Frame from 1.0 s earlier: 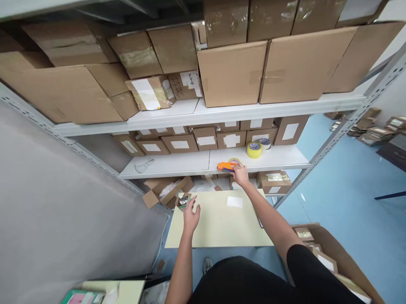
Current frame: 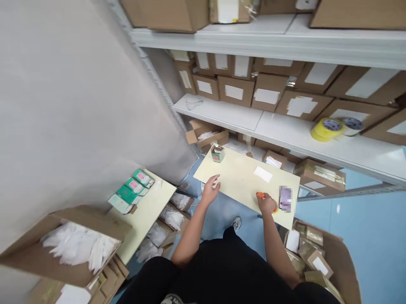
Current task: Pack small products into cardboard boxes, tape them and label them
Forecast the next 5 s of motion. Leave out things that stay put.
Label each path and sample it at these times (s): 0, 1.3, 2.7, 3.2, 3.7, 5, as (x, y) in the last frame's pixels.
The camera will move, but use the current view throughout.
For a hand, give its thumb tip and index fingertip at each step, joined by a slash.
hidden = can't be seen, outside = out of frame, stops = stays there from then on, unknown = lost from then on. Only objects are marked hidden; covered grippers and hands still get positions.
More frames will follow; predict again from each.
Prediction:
small cardboard box with white labels: (71, 295) (71, 295) (86, 300) outside outside (162, 250)
left hand: (219, 183)/(221, 175) outside unknown
right hand: (256, 192)/(258, 190) (61, 298)/(69, 278) outside/(100, 291) (99, 302)/(106, 283) outside/(86, 303) (190, 275)/(193, 248)

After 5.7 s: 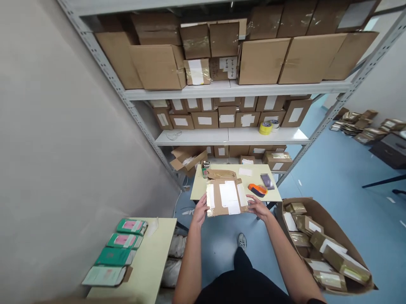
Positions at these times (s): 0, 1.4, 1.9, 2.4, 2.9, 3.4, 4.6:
small cardboard box with white labels: (226, 195) (233, 174) (227, 172) (227, 173) (228, 171) (227, 172) (233, 177)
left hand: (210, 209)/(208, 192) (221, 165)/(215, 165) (219, 168)/(216, 167) (220, 173)/(217, 166) (219, 175)/(218, 174) (220, 173)/(217, 172) (227, 176)/(224, 167)
right hand: (249, 207)/(246, 197) (244, 180)/(241, 178) (238, 174)/(237, 172) (238, 175)/(238, 176) (237, 173)/(240, 175) (240, 174)/(239, 175) (242, 179)/(242, 178)

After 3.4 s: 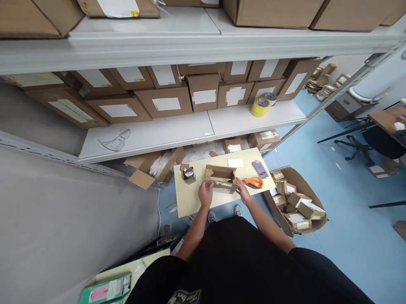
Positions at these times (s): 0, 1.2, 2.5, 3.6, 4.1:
orange and blue tape dispenser: (253, 183) (253, 183) (252, 182) (235, 181) (234, 182)
small cardboard box with white labels: (221, 179) (228, 182) (226, 180) (224, 179) (233, 177)
left hand: (212, 184)/(208, 182) (222, 185)/(215, 172) (224, 187)/(215, 182) (224, 186)/(215, 180) (232, 186)/(228, 174)
right hand: (238, 181)/(235, 177) (240, 182)/(237, 178) (253, 191)/(251, 185) (239, 184)/(234, 179) (238, 185)/(233, 180)

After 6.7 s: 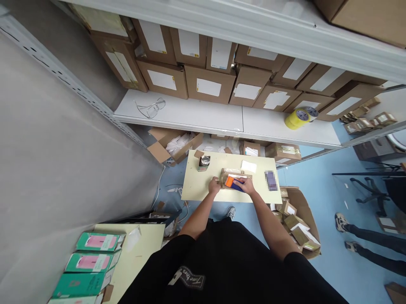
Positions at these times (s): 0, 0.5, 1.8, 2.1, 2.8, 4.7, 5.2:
orange and blue tape dispenser: (234, 183) (236, 184) (272, 183) (267, 184) (259, 187) (265, 190) (265, 190)
small cardboard box with white labels: (233, 177) (233, 179) (238, 180) (238, 180) (238, 179) (229, 182) (226, 183)
left hand: (222, 182)/(220, 178) (227, 187)/(226, 176) (226, 184)/(225, 173) (226, 186)/(226, 173) (227, 187)/(226, 173) (219, 177)/(213, 171) unknown
right hand: (234, 181)/(241, 186) (235, 180)/(242, 185) (267, 181)/(276, 182) (262, 182)/(270, 182) (253, 183)/(257, 185) (245, 180)/(244, 185) (239, 190)/(238, 185)

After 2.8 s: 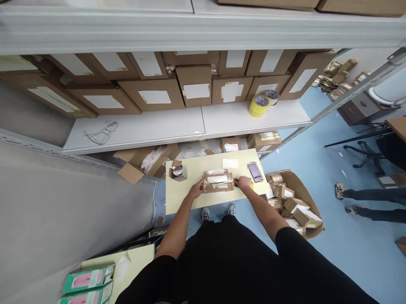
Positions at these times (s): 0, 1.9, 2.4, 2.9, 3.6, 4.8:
orange and blue tape dispenser: (242, 182) (250, 183) stops
small cardboard box with white labels: (218, 181) (207, 186) (207, 187) (212, 183) (216, 182) (218, 185)
left hand: (207, 191)/(205, 177) (196, 184)/(191, 179) unknown
right hand: (236, 180)/(240, 181) (222, 180)/(224, 185) (221, 192)/(221, 186) (225, 194)/(227, 179) (222, 186)/(220, 183) (231, 190)/(232, 183)

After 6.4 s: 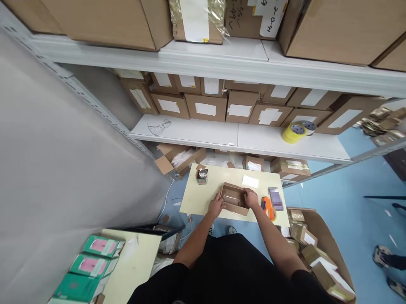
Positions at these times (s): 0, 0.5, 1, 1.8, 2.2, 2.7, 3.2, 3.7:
small cardboard box with white labels: (235, 198) (237, 215) (203, 261) outside outside outside outside outside
left hand: (224, 208)/(224, 204) (229, 231)/(229, 228) (207, 289)/(206, 290) outside outside outside outside outside
right hand: (245, 196)/(242, 188) (247, 205)/(240, 201) (215, 235)/(208, 230) outside outside outside outside outside

